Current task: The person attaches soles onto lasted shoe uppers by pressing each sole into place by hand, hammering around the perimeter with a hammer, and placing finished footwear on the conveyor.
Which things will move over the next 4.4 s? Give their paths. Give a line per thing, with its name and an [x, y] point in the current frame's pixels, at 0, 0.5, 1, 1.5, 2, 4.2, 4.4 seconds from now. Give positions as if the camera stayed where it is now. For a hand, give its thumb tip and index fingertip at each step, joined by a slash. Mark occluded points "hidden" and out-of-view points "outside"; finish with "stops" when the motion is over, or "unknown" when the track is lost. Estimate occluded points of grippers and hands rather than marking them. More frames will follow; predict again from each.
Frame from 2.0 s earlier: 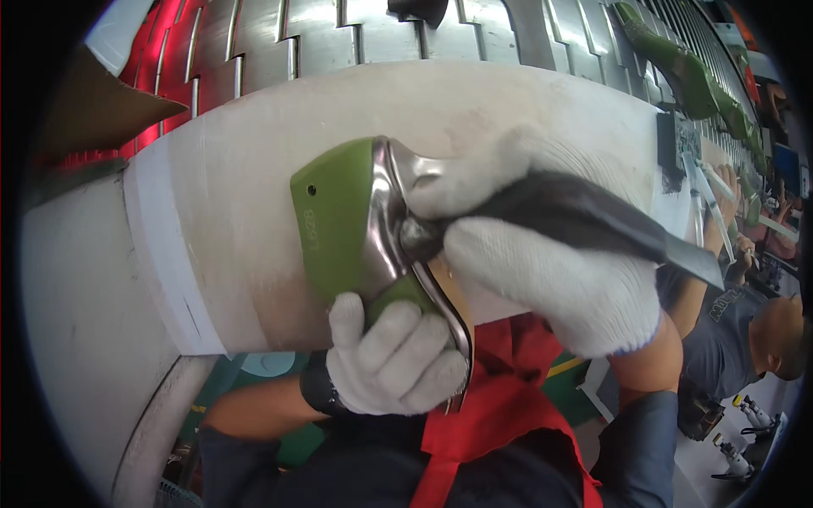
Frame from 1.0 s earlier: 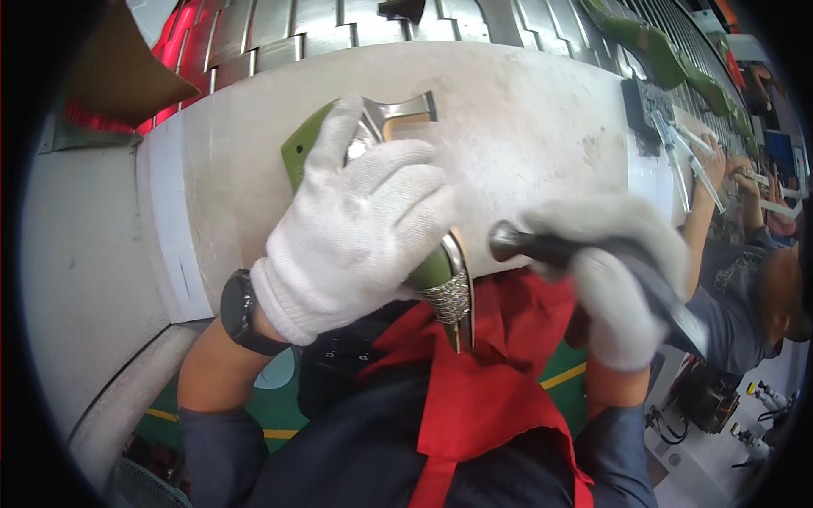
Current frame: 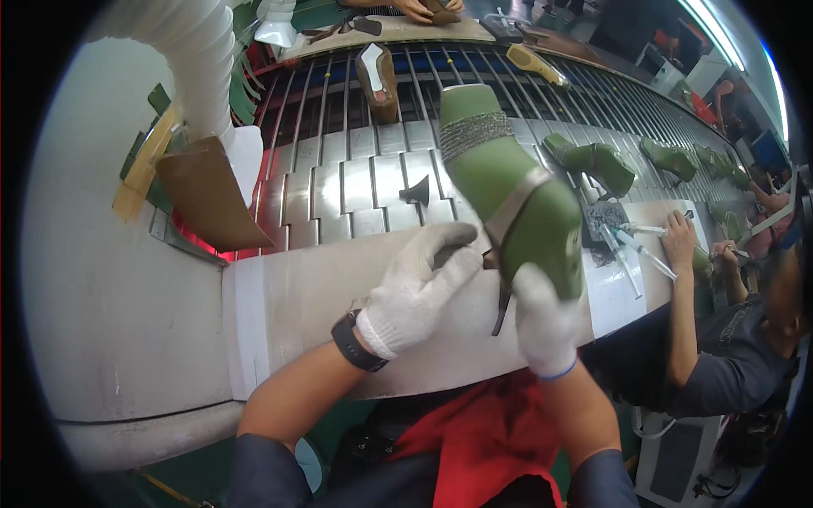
silver high-heeled sandal on green last: [514, 197] [538, 138] [546, 141] stops
dark pointed sole: [473, 174] [473, 174] [473, 157] [515, 152] [489, 194] [481, 276] [486, 279]
brown suede boot on last: [377, 83] [377, 83] [377, 83] [377, 83] [377, 83] [282, 330] [320, 361]
left hand: [468, 250]/[470, 233] [484, 318]/[489, 291] [483, 316]/[488, 290] [477, 318]/[479, 291] [416, 138]/[390, 121] [362, 486]/[279, 439] [386, 467]/[370, 456]
right hand: [511, 265]/[539, 204] [534, 153]/[557, 151] [480, 181]/[491, 167] [501, 158]/[498, 159] [503, 174]/[483, 189] [508, 261]/[465, 269] [509, 268]/[469, 279]

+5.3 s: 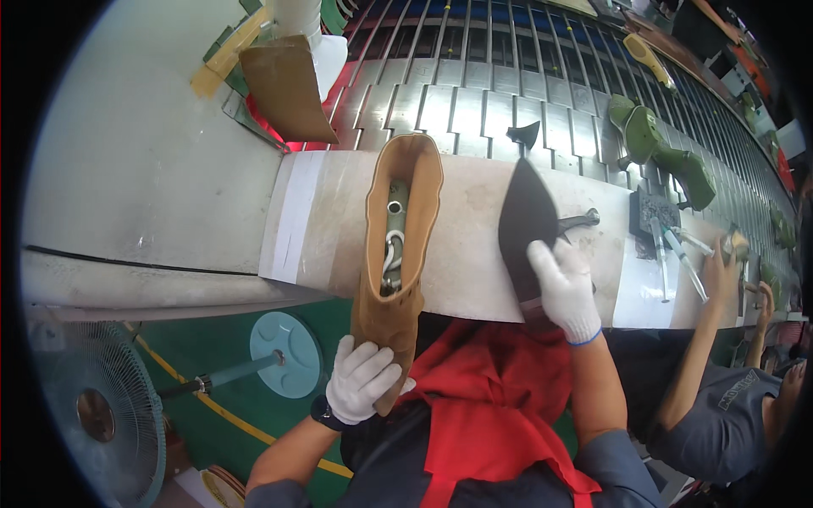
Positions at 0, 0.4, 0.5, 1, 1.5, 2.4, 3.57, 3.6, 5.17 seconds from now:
dark pointed sole: [528, 235] [552, 237] [554, 236] [552, 233] [550, 229] [549, 231] [530, 211] stops
brown suede boot on last: [396, 260] [375, 259] [355, 260] [343, 182] [365, 153] [326, 211] [287, 282] [287, 282] [364, 162]
left hand: [407, 380]/[397, 367] [407, 379]/[388, 358] [401, 379]/[367, 343] [262, 99]/[282, 93] [327, 30]/[328, 42] [200, 223]/[214, 187] [246, 424]/[234, 341] [248, 427]/[234, 343] outside/[404, 31]
right hand: [537, 240]/[524, 241] [557, 229]/[540, 224] [556, 233]/[542, 228] [552, 239]/[541, 232] [546, 243]/[537, 237] [548, 244]/[540, 237] [333, 279]/[311, 267] [333, 278]/[310, 265] [401, 122]/[395, 128]

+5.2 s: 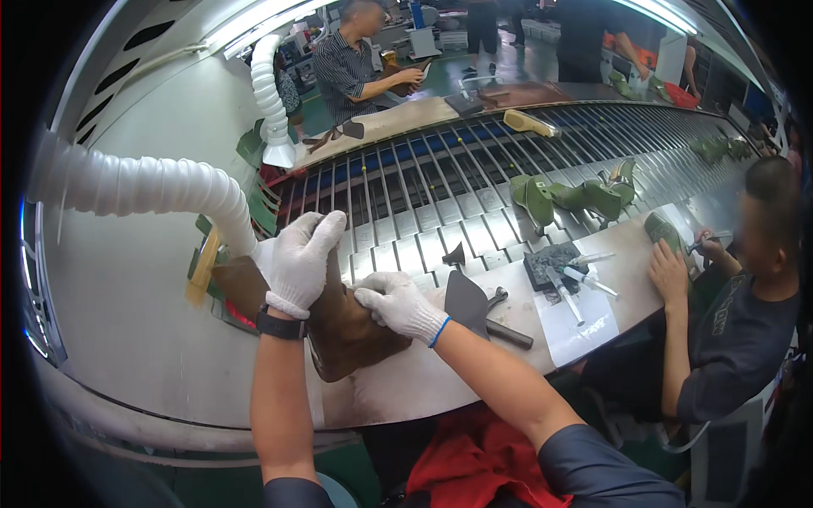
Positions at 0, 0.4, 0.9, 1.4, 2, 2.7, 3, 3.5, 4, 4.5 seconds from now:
dark pointed sole: [466, 305] [466, 305] [466, 305] [466, 305] [466, 305] [466, 305] [466, 305] [446, 327] [414, 362] [385, 369]
brown suede boot on last: [343, 324] [340, 322] [328, 321] [326, 326] [301, 344] [282, 388] [312, 383] [266, 382] [296, 370] [301, 368]
left hand: [336, 210]/[337, 237] [330, 209]/[333, 230] [305, 209]/[314, 232] [301, 212]/[313, 229] [238, 270]/[262, 278] [239, 426]/[252, 393] [312, 457]/[275, 438] [246, 413]/[220, 380] [264, 354]/[233, 308] [272, 361]/[236, 315]
right hand: [358, 291]/[356, 295] [353, 287]/[351, 291] [345, 288]/[343, 292] [343, 288]/[342, 291] [335, 313]/[331, 296] [429, 357]/[423, 334] [359, 445]/[320, 402] [451, 314]/[458, 267] [442, 317]/[454, 291] [473, 252]/[476, 246]

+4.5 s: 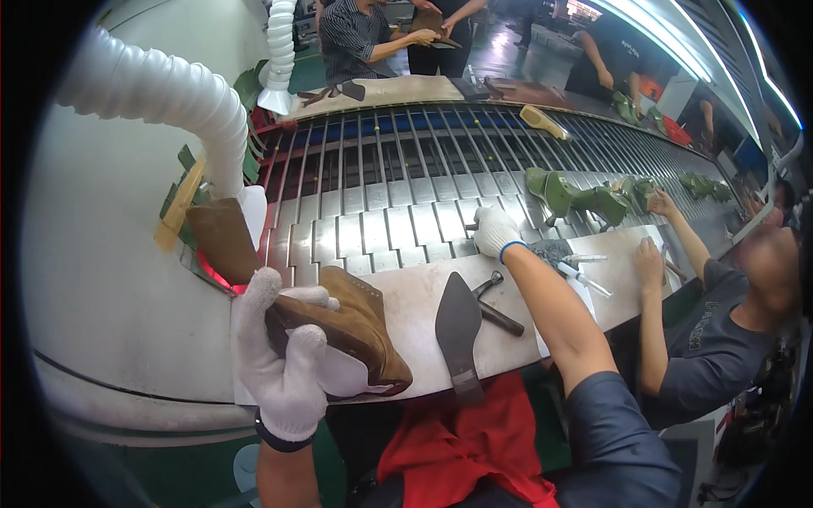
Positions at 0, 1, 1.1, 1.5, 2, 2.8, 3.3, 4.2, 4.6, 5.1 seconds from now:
dark pointed sole: [459, 333] [439, 369] [441, 374] [419, 403] [406, 397] [273, 395] [276, 395] [304, 321] [329, 309] [346, 294]
brown suede boot on last: [349, 333] [355, 352] [346, 341] [343, 325] [332, 316] [307, 350] [303, 351] [344, 314] [349, 324] [361, 314]
small dark flared heel: [473, 226] [514, 290] stops
left hand: [308, 323]/[266, 262] [331, 310]/[297, 249] [323, 302]/[286, 238] [308, 249]/[288, 201] [282, 227]/[281, 193] [352, 390]/[340, 313] [340, 379]/[341, 325] [279, 199]/[355, 201] [325, 205]/[364, 198] [356, 236]/[362, 185]
right hand: [480, 229]/[483, 223] [422, 329]/[427, 301] [429, 341]/[433, 326] [456, 390]/[442, 367] [434, 408]/[419, 388] [384, 418]/[363, 400] [382, 421]/[363, 405] [389, 311]/[378, 294] [396, 299]/[388, 277] [400, 271]/[392, 261]

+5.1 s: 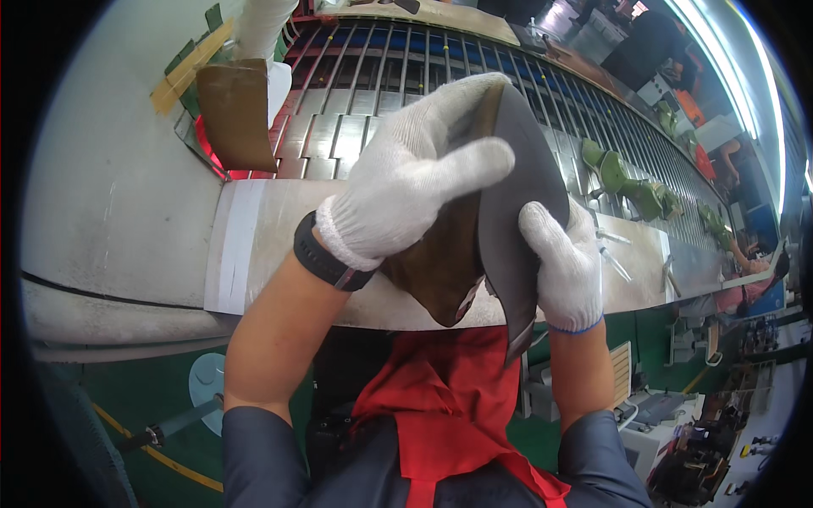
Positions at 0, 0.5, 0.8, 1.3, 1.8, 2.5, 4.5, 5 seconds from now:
dark pointed sole: [521, 216] [389, 321] [323, 366] [298, 362] [293, 351] [282, 368] [374, 284] [411, 287]
brown suede boot on last: [451, 241] [403, 258] [347, 292] [324, 289] [320, 287] [334, 296] [326, 247] [360, 238]
left hand: [495, 139]/[496, 84] [320, 235]/[356, 179] [205, 297]/[275, 235] [200, 299]/[246, 246] [229, 293]/[229, 250] [203, 313]/[222, 287] [362, 336]/[323, 320] [380, 323]/[348, 319]
right hand: [525, 201]/[499, 185] [433, 350]/[422, 330] [369, 385]/[372, 369] [345, 378]/[357, 364] [329, 374]/[346, 358] [331, 390]/[352, 375] [391, 338]/[387, 312] [421, 270]/[434, 232]

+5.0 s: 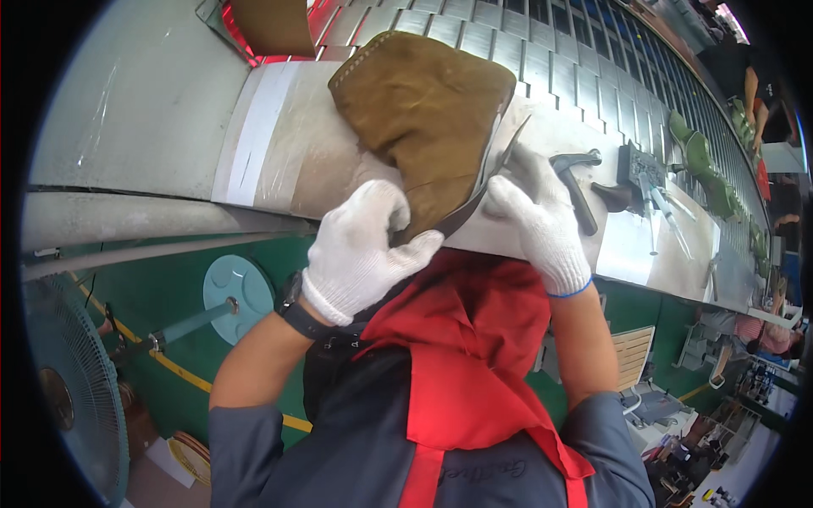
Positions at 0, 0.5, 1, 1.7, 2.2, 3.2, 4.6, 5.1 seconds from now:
dark pointed sole: [476, 197] [435, 224] [425, 227] [421, 213] [432, 197] [427, 187] [406, 197] [379, 207]
brown suede boot on last: [426, 127] [400, 128] [398, 125] [394, 122] [391, 114] [391, 96] [360, 155] [347, 161]
left hand: [431, 232]/[395, 220] [398, 252]/[350, 224] [402, 244]/[345, 231] [402, 229]/[348, 222] [410, 206]/[363, 197] [420, 147]/[379, 168] [326, 219]/[298, 154] [355, 224]/[301, 155]
right hand: [493, 179]/[510, 143] [448, 221]/[441, 202] [443, 228]/[435, 208] [441, 210]/[428, 183] [444, 183]/[447, 157] [443, 139]/[468, 152] [445, 175]/[435, 136] [406, 177]/[434, 140]

